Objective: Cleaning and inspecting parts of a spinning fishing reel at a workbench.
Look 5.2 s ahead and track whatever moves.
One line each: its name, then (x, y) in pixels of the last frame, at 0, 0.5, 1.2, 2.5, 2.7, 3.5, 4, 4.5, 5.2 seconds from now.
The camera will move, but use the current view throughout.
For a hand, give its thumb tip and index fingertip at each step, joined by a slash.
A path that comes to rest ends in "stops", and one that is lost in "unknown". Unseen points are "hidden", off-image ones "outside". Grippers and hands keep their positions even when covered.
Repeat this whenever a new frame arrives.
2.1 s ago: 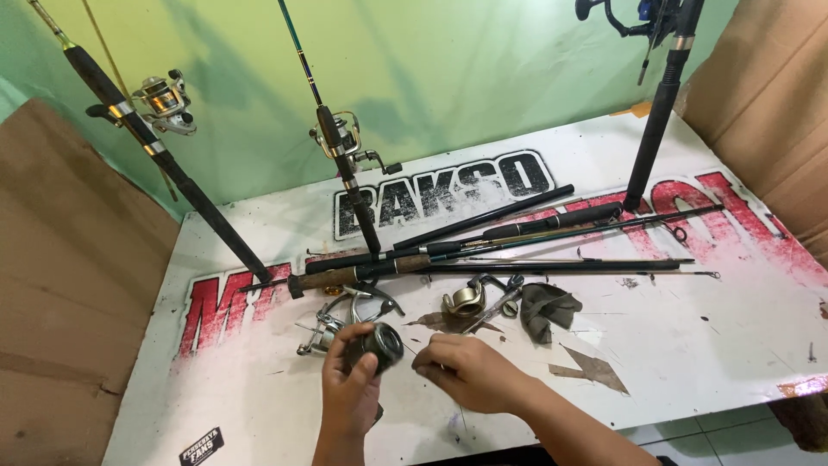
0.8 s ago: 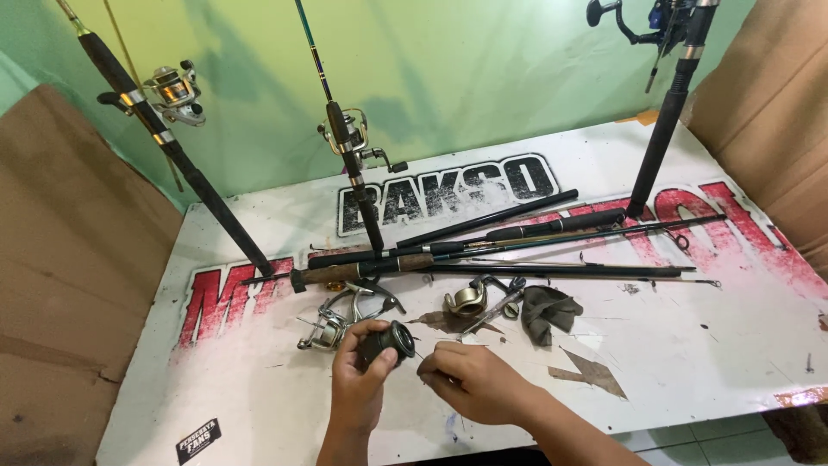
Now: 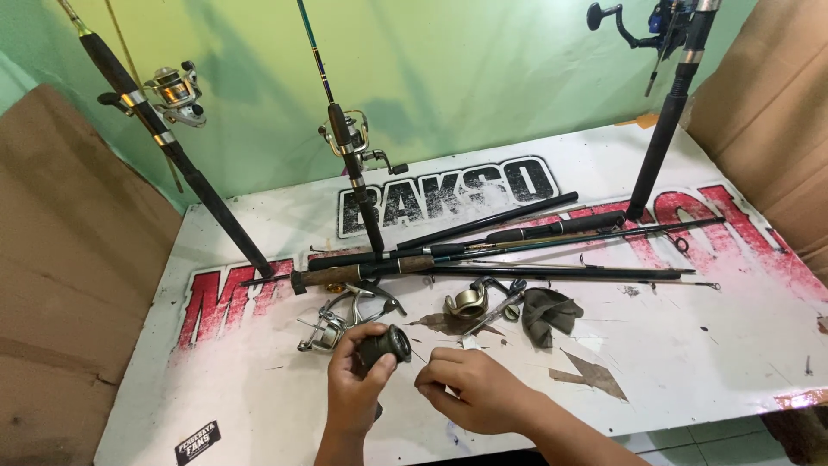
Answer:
dark reel spool with line: (384, 347) (397, 370) (393, 360) (417, 389) (391, 366) (407, 389) (394, 393) (371, 341) (394, 372)
left hand: (388, 363)/(381, 331) (396, 387)/(396, 351) (392, 376)/(390, 340) (419, 408)/(423, 374) (389, 379)/(388, 344) (402, 398)/(409, 367) (382, 398)/(395, 368) (367, 346)/(362, 323) (389, 384)/(388, 351)
right hand: (428, 392)/(424, 393) (434, 370)/(431, 365) (433, 380)/(431, 379) (441, 358)/(437, 357) (431, 374)/(431, 378) (431, 362)/(429, 364) (437, 358)/(433, 361) (431, 384)/(427, 386) (433, 364)/(433, 363)

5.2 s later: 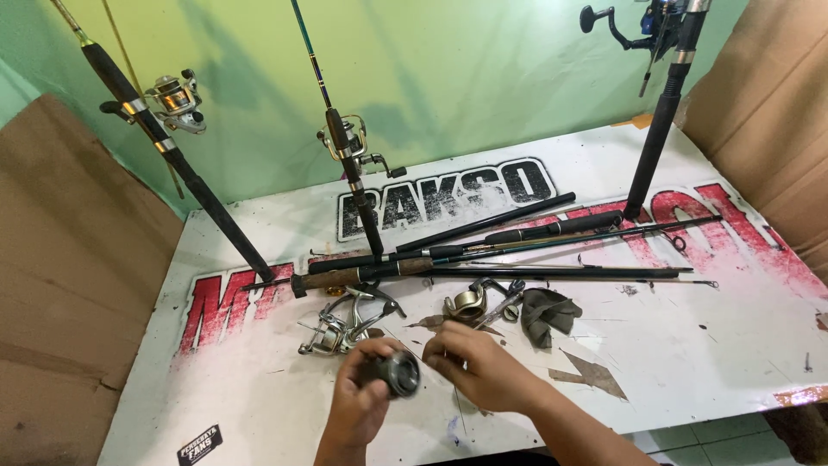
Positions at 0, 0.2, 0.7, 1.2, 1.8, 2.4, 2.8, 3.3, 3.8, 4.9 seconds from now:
dark reel spool with line: (392, 373) (380, 355) (389, 354) (363, 361) (385, 364) (392, 356) (396, 349) (422, 331) (419, 328) (421, 322)
silver reel spool: (460, 360) (460, 360) (460, 360) (460, 360) (432, 324) (412, 298) stops
gold reel rotor: (464, 303) (464, 303) (464, 303) (464, 303) (464, 303) (464, 303) (464, 303) (454, 307) (442, 308) (378, 326)
left hand: (387, 385)/(386, 353) (374, 367)/(370, 336) (391, 373)/(381, 344) (368, 366)/(348, 354) (394, 374)/(374, 359) (403, 370)/(379, 350) (408, 365)/(388, 339) (431, 348)/(414, 339) (423, 348)/(409, 335) (384, 345)/(363, 322)
right hand: (431, 364)/(431, 364) (430, 371)/(428, 368) (415, 390)/(400, 348) (440, 354)/(437, 321) (452, 388)/(441, 364) (417, 315)/(409, 284) (454, 271)/(447, 252) (459, 323)/(454, 298) (444, 301)/(441, 290) (471, 297)/(467, 289)

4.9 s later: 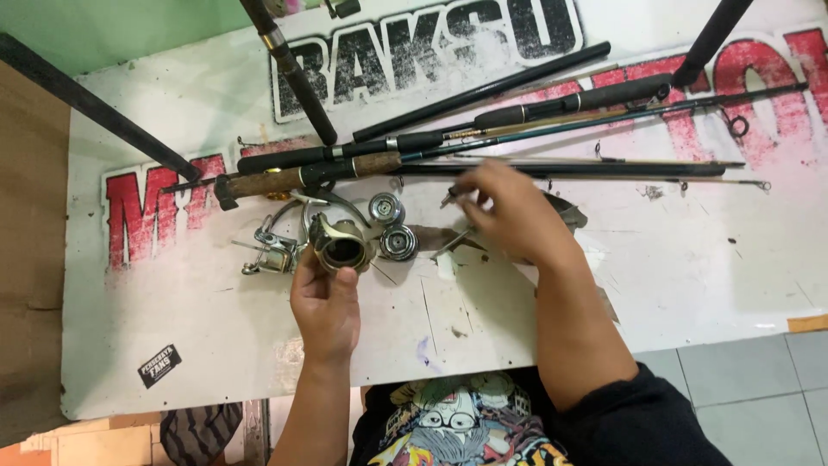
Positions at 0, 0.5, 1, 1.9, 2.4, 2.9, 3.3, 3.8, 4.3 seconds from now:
gold reel rotor: (340, 246) (332, 237) (318, 241) (383, 250) (385, 254) (375, 253) (301, 239) (290, 270) (265, 292)
screwdriver: (453, 242) (448, 238) (417, 224) (427, 231) (430, 229) (422, 246) (380, 243) (339, 357) (307, 428)
left hand: (349, 270)/(322, 237) (317, 259)/(317, 227) (298, 252)/(307, 211) (412, 266)/(380, 225) (404, 264)/(384, 233) (353, 250)/(351, 199) (283, 240)/(275, 200) (272, 250)/(258, 224) (264, 270)/(232, 243)
right hand: (461, 204)/(456, 192) (462, 239)/(464, 231) (438, 217)/(419, 211) (415, 249)/(412, 237) (414, 256)/(410, 232) (403, 265)/(395, 251) (408, 245)/(382, 212) (390, 319)/(372, 298) (378, 342)/(357, 320)

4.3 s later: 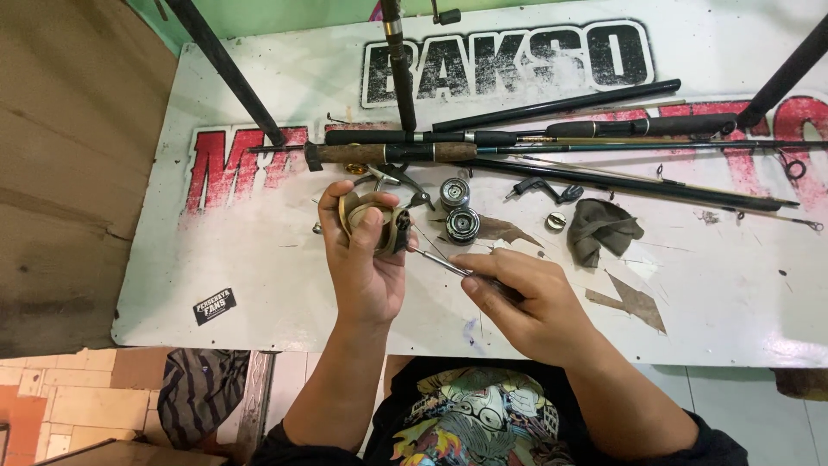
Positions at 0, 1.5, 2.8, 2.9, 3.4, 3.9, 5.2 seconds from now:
gold reel rotor: (375, 223) (381, 219) (377, 212) (378, 209) (377, 212) (373, 211) (442, 234)
screwdriver: (468, 274) (467, 267) (462, 272) (457, 269) (454, 265) (450, 262) (497, 224)
left hand: (368, 211)/(342, 186) (398, 211)/(356, 179) (389, 199)/(353, 173) (394, 193)/(354, 169) (393, 195)/(352, 173) (387, 195)/(346, 173) (476, 235)/(464, 193)
right hand: (466, 282)/(450, 261) (472, 274)/(453, 264) (469, 279)/(438, 254) (475, 274)/(439, 259) (463, 275)/(441, 255) (462, 271)/(440, 247) (477, 239)/(475, 223)

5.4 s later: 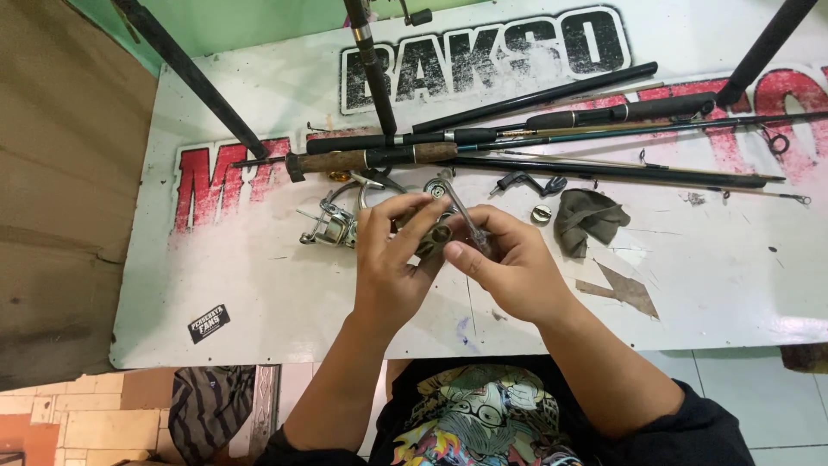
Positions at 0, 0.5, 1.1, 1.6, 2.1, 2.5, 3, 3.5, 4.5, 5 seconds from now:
gold reel rotor: (430, 238) (429, 243) (381, 233) (378, 230) (398, 201) (417, 207) (407, 206) (395, 202) stops
screwdriver: (472, 228) (473, 238) (462, 267) (459, 263) (483, 249) (486, 252) (477, 239) (482, 242) (470, 245) (470, 245)
left hand: (455, 235)/(447, 199) (403, 217)/(406, 177) (387, 219)/(367, 190) (392, 220)/(365, 193) (433, 213)/(396, 180) (444, 214)/(414, 180) (431, 208)/(399, 175) (394, 204)/(388, 163) (415, 212)/(381, 185) (426, 217)/(390, 188)
right hand: (447, 248)/(445, 230) (449, 259)/(443, 245) (460, 272)/(437, 256) (460, 271)/(440, 255) (486, 262)/(470, 251) (485, 268)/(471, 251) (481, 251)/(474, 227) (488, 259)/(472, 223) (475, 252)/(458, 236) (469, 255)/(467, 243)

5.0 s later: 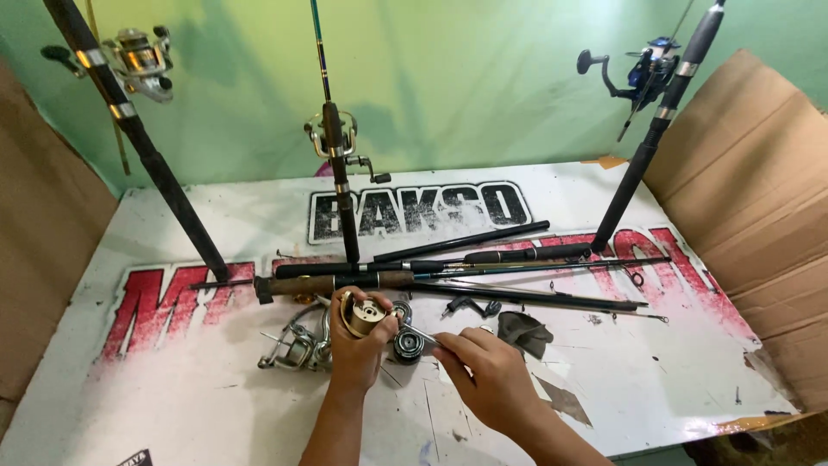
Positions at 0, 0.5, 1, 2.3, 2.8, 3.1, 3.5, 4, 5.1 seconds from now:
gold reel rotor: (366, 315) (366, 313) (371, 316) (381, 320) (383, 320) (384, 321) (385, 322) (387, 323) (404, 312)
screwdriver: (437, 343) (438, 341) (441, 339) (439, 333) (438, 335) (439, 337) (437, 337) (462, 383) (470, 330)
left hand: (392, 325)/(362, 300) (392, 322)/(363, 299) (400, 324)/(370, 294) (415, 331)/(379, 299) (417, 330)/(384, 299) (414, 331)/(382, 301) (418, 332)/(383, 302) (419, 328)/(383, 303) (401, 316)/(394, 283)
right hand: (437, 352)/(435, 342) (436, 350)/(442, 346) (444, 348)/(449, 347) (441, 341)/(441, 339) (440, 342)/(440, 337) (432, 345)/(432, 336) (436, 341)/(434, 336) (431, 320)/(422, 330) (440, 324)/(445, 309)

